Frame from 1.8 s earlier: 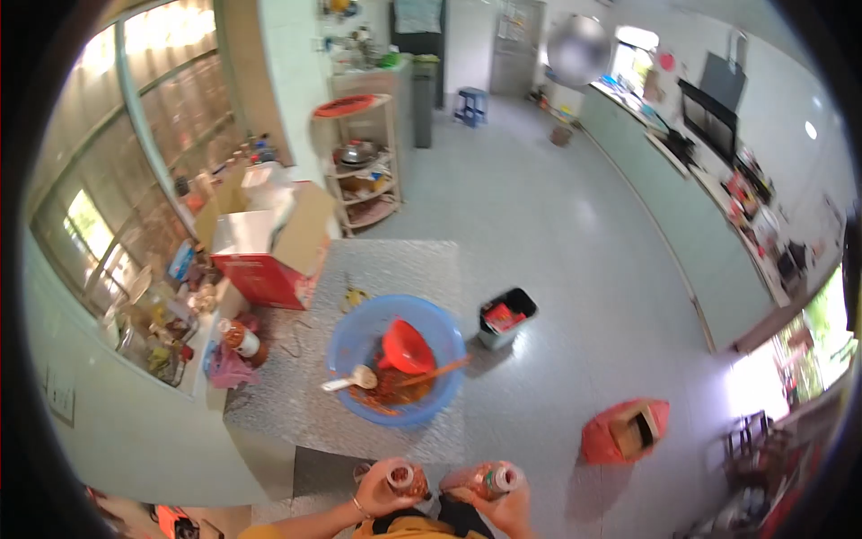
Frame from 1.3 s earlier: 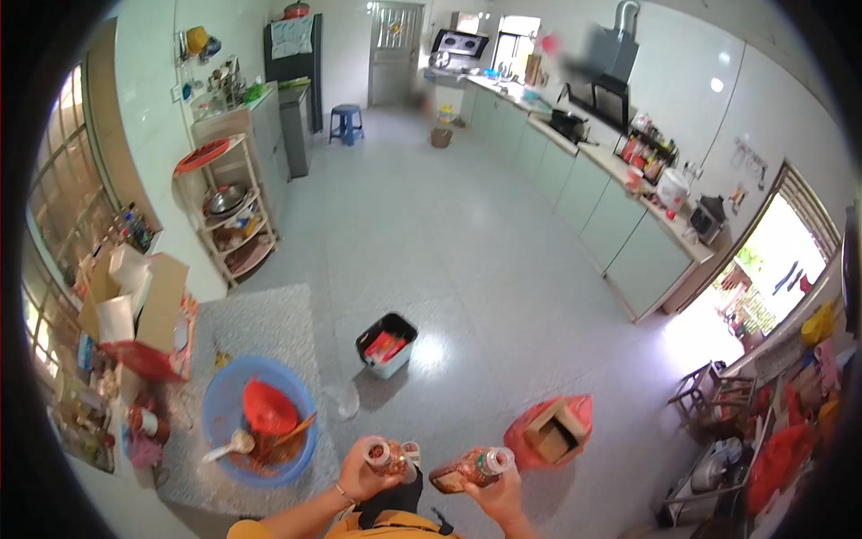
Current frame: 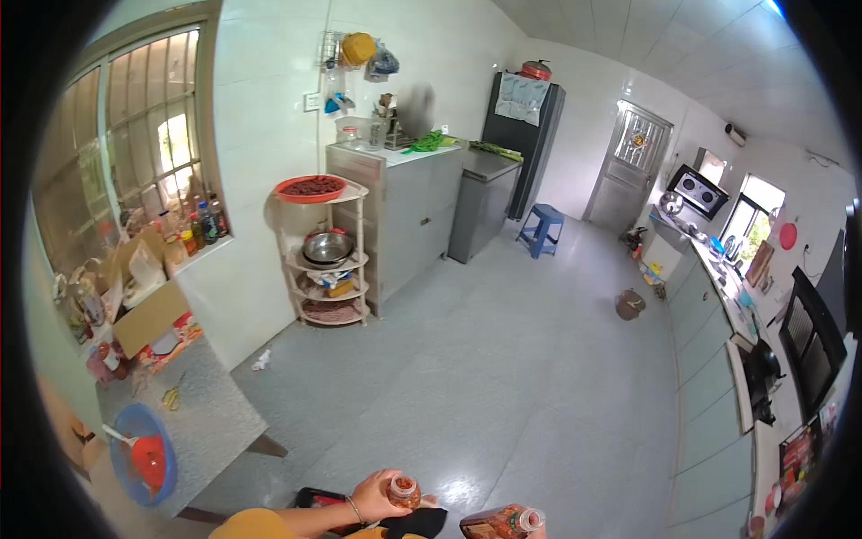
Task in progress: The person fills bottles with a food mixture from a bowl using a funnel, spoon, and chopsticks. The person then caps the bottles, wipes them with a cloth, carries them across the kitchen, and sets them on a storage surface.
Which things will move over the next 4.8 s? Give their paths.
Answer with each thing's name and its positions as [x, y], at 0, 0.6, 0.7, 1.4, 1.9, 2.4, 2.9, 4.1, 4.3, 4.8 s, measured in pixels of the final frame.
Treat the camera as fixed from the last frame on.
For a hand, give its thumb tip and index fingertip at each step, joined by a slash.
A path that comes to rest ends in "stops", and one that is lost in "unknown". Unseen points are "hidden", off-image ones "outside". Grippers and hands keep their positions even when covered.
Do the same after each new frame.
plastic bottle of chili sauce: [403, 493] [569, 361] [582, 349] [652, 275] [683, 262] [688, 258] [714, 256] [729, 271] stops
plastic bottle of chili sauce: [501, 524] [611, 400] [623, 385] [682, 316] [699, 298] [708, 286] [724, 276] [735, 283] stops
left hand: [412, 509]/[403, 477] [562, 382]/[558, 362] [574, 365]/[571, 348] [646, 289]/[646, 282] [680, 272]/[679, 267] [684, 267]/[684, 263] [711, 264]/[712, 261] [724, 275]/[729, 277] stops
right hand: [497, 534]/[519, 516] [610, 399]/[627, 398] [621, 383]/[635, 382] [682, 312]/[690, 317] [700, 295]/[705, 298] [708, 284]/[714, 286] [724, 274]/[729, 276] [732, 280]/[739, 284] stops

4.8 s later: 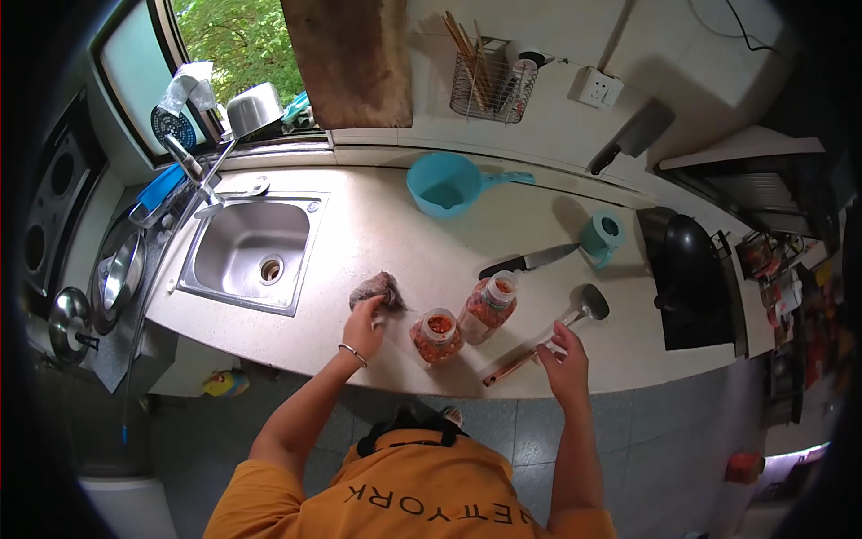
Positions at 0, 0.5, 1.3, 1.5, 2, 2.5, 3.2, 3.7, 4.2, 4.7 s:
gray-pink cloth: [376, 292] [398, 365] [351, 334] [358, 334] [344, 347] [330, 361] [339, 319] stops
white bottle cap: [546, 357] [546, 357] [541, 356] [540, 358] [461, 401] [333, 380] [463, 374] [463, 364] [485, 342] [489, 367]
left hand: [379, 327]/[382, 294] [382, 363]/[384, 353] [338, 326]/[339, 317] [344, 334]/[346, 325] [325, 341]/[333, 325] [327, 382]/[324, 346] [393, 354]/[400, 316] [425, 360]/[422, 305] [444, 349]/[462, 311] [433, 345]/[442, 299]
right hand: [536, 350]/[554, 322] [442, 414]/[439, 393] [545, 361]/[548, 348] [546, 366]/[548, 353] [481, 398]/[460, 378] [318, 389]/[324, 369] [434, 382]/[457, 345] [436, 377]/[452, 344] [461, 355]/[472, 320] [468, 383]/[481, 354]

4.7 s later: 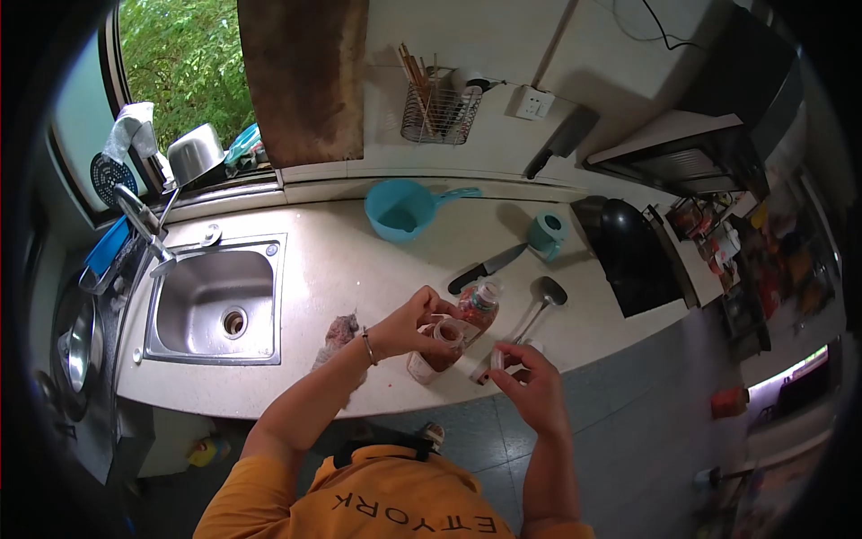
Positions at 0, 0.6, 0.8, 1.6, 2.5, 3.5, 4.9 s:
white bottle cap: [497, 360] [475, 349] [472, 350] [441, 332] [444, 331] stops
white bottle cap: [536, 348] [536, 348] hidden hidden hidden [532, 344] [499, 277]
left hand: [449, 352]/[444, 311] [448, 362]/[451, 313] [453, 361]/[453, 311] [451, 358]/[451, 302] [451, 359]/[454, 306] [409, 382]/[406, 333] [463, 329]/[488, 296]
right hand: [492, 374]/[495, 347] [466, 357]/[467, 334] [464, 364]/[468, 333] [447, 347]/[430, 325] [440, 348]/[442, 315] [524, 345]/[531, 335] [496, 291]/[491, 269]

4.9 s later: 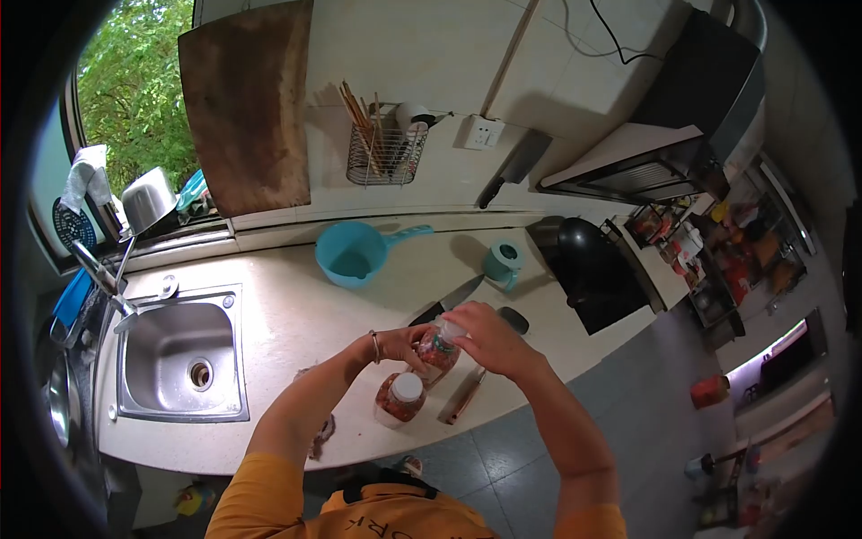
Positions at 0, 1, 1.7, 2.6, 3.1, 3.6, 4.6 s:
plastic bottle of chili sauce: [436, 352] [432, 351] [452, 331] [486, 346] [489, 333] [457, 360] [444, 367]
white bottle cap: [454, 326] [447, 335] [500, 294] [537, 291] [520, 284] [475, 337] [455, 338]
left hand: [424, 377]/[446, 340] [421, 378]/[447, 337] [458, 346]/[470, 307] [488, 352]/[500, 300] [489, 345]/[486, 296] [447, 375]/[460, 331] [428, 380]/[449, 338]
right hand: [452, 342]/[445, 320] [459, 340]/[440, 324] [493, 313]/[492, 285] [542, 302]/[521, 269] [512, 295]/[518, 267] [472, 351]/[470, 322] [453, 356]/[463, 324]

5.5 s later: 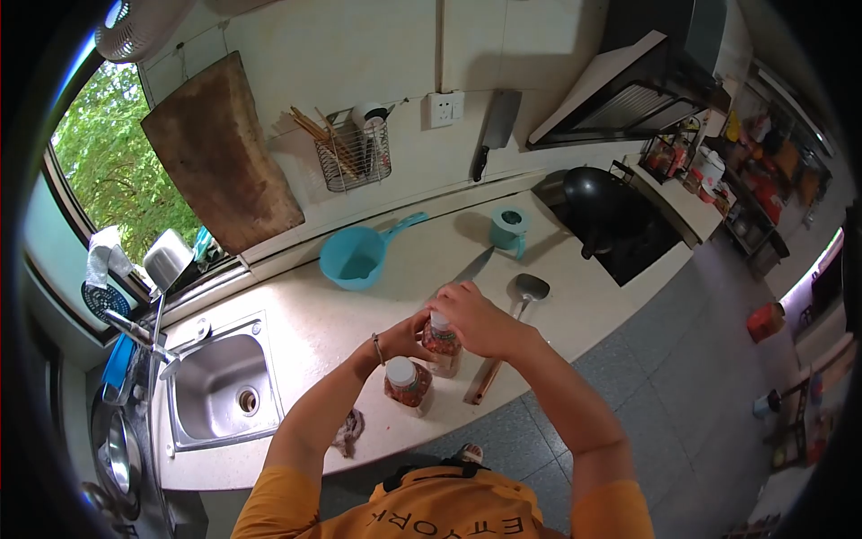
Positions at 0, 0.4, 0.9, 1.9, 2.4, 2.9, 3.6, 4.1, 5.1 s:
plastic bottle of chili sauce: [407, 385] [407, 385] [407, 385] [407, 385] [407, 385] [407, 385] [407, 385] [407, 385] [422, 371]
plastic bottle of chili sauce: [442, 346] [442, 347] [442, 346] [442, 345] [443, 346] [441, 349] [441, 342] [443, 342] [478, 362]
white bottle cap: [400, 371] [400, 371] [400, 371] [400, 371] [400, 371] [400, 371] [400, 371] [400, 371] [418, 307]
white bottle cap: [440, 318] [441, 320] [441, 318] [440, 316] [441, 317] [440, 316] [439, 313] [440, 317] [506, 318]
left hand: [435, 363]/[446, 317] [437, 362]/[449, 320] [433, 363]/[448, 314] [435, 362]/[447, 320] [435, 363]/[447, 320] [435, 363]/[447, 314] [440, 362]/[452, 316] [420, 356]/[422, 309] [431, 386]/[417, 348]
right hand: [454, 327]/[433, 309] [453, 330]/[433, 321] [448, 327]/[433, 311] [438, 330]/[434, 301] [442, 334]/[435, 298] [439, 334]/[447, 304] [433, 331]/[426, 302] [424, 339]/[434, 305] [463, 362]/[500, 341]

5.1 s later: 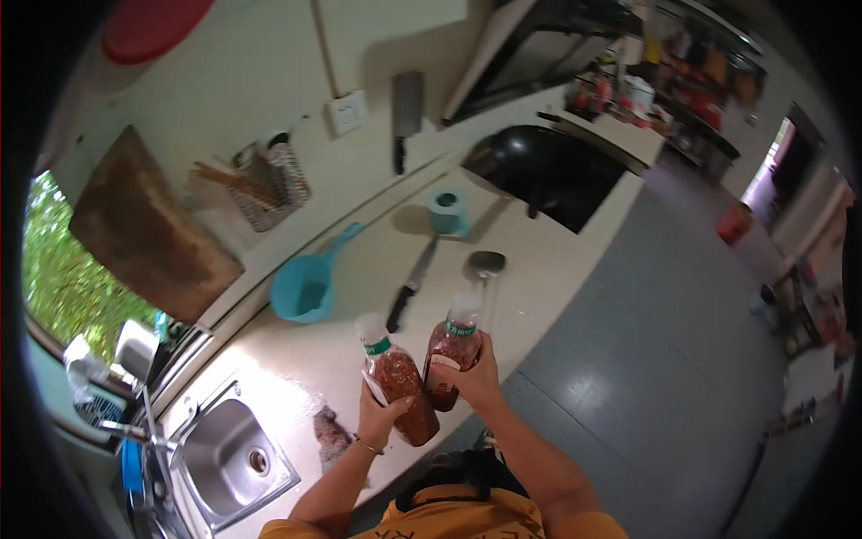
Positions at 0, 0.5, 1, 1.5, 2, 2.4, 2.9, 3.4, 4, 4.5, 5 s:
plastic bottle of chili sauce: [397, 387] [607, 398] [733, 390] [766, 368] [792, 393] [816, 389] hidden hidden hidden hidden hidden
plastic bottle of chili sauce: [451, 360] [649, 407] [746, 412] [766, 397] [791, 416] [813, 410] hidden hidden hidden hidden hidden
white bottle cap: [369, 326] [659, 325] [774, 353] [790, 357] [809, 389] [829, 382] hidden hidden hidden hidden hidden
white bottle cap: [465, 307] [701, 362] [774, 392] [780, 391] [799, 418] [819, 409] hidden hidden hidden hidden hidden
left hand: [412, 399]/[386, 364] [610, 407]/[611, 372] [734, 397]/[733, 379] [765, 375]/[765, 368] [791, 397]/[789, 394] [816, 393]/[814, 390] unknown
right hand: [435, 365]/[467, 331] [662, 409]/[665, 381] [751, 415]/[753, 397] [767, 393]/[768, 392] [791, 412]/[792, 418] [813, 407]/[814, 411] unknown

